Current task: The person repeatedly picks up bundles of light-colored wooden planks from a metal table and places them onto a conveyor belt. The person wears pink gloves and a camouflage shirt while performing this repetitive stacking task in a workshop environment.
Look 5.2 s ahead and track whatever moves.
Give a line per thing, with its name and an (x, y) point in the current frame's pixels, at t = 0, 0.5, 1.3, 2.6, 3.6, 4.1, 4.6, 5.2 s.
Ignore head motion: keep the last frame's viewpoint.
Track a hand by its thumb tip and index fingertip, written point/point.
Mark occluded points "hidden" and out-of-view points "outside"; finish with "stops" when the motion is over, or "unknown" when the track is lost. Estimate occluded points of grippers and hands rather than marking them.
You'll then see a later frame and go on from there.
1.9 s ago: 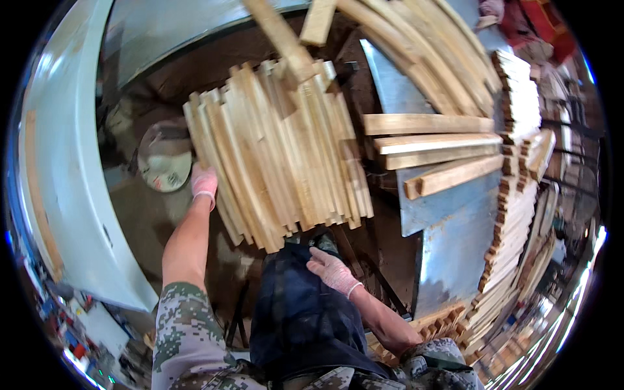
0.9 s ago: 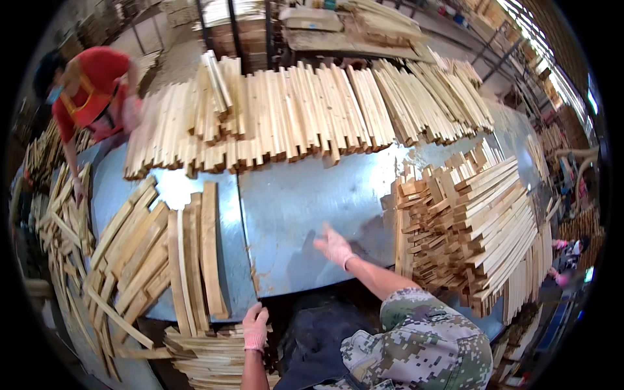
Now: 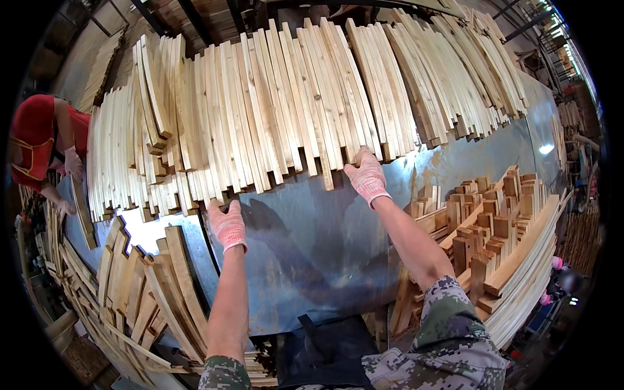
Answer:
wide bundle of pale wooden planks: (283, 107) (280, 117) (296, 243) (218, 333) outside outside outside outside
left hand: (234, 202)/(213, 200) (233, 206)/(228, 212) (245, 274)/(222, 261) outside outside outside outside outside
right hand: (347, 166)/(358, 158) (351, 172)/(361, 169) (368, 236)/(382, 230) (273, 314)/(272, 295) outside outside outside outside

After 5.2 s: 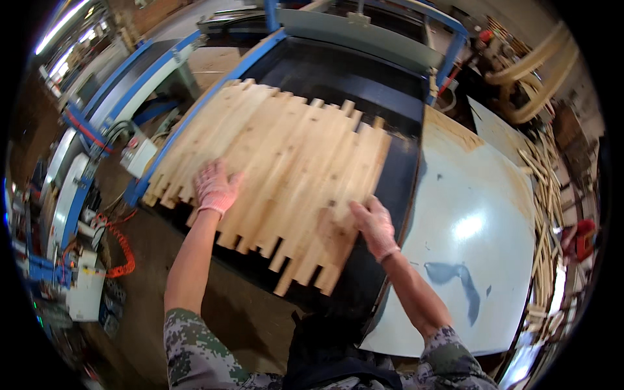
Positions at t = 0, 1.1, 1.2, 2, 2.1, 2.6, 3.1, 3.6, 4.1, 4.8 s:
wide bundle of pale wooden planks: (304, 190) hidden hidden hidden hidden hidden hidden hidden hidden (296, 173)
wide bundle of pale wooden planks: hidden outside outside outside outside outside outside outside outside (478, 387)
left hand: (241, 173)/(219, 157) (447, 366)/(443, 365) (438, 363)/(431, 362) (446, 380)/(446, 379) (447, 388)/(445, 388) outside outside outside outside (458, 383)/(463, 363)
right hand: (358, 204)/(366, 206) outside outside outside outside outside outside outside outside outside

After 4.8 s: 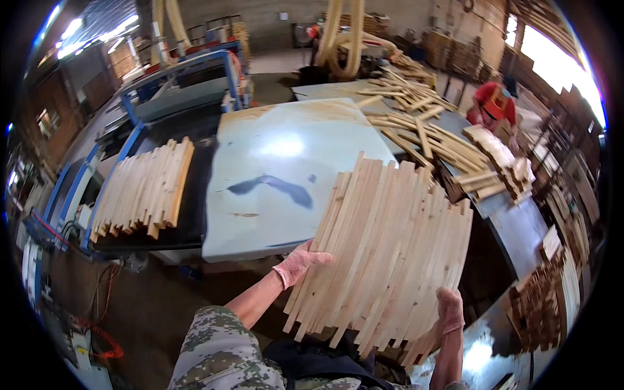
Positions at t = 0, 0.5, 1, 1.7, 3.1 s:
wide bundle of pale wooden planks: (382, 253) (271, 210) (232, 173) (233, 173) (246, 176)
left hand: (329, 257)/(330, 242) (233, 212)/(226, 213) (206, 189)/(190, 188) (221, 182)/(209, 184) (84, 229)/(79, 220)
right hand: (444, 293)/(441, 289) (332, 208)/(333, 206) (268, 168)/(272, 165) (274, 172)/(290, 174) (206, 196)/(221, 187)

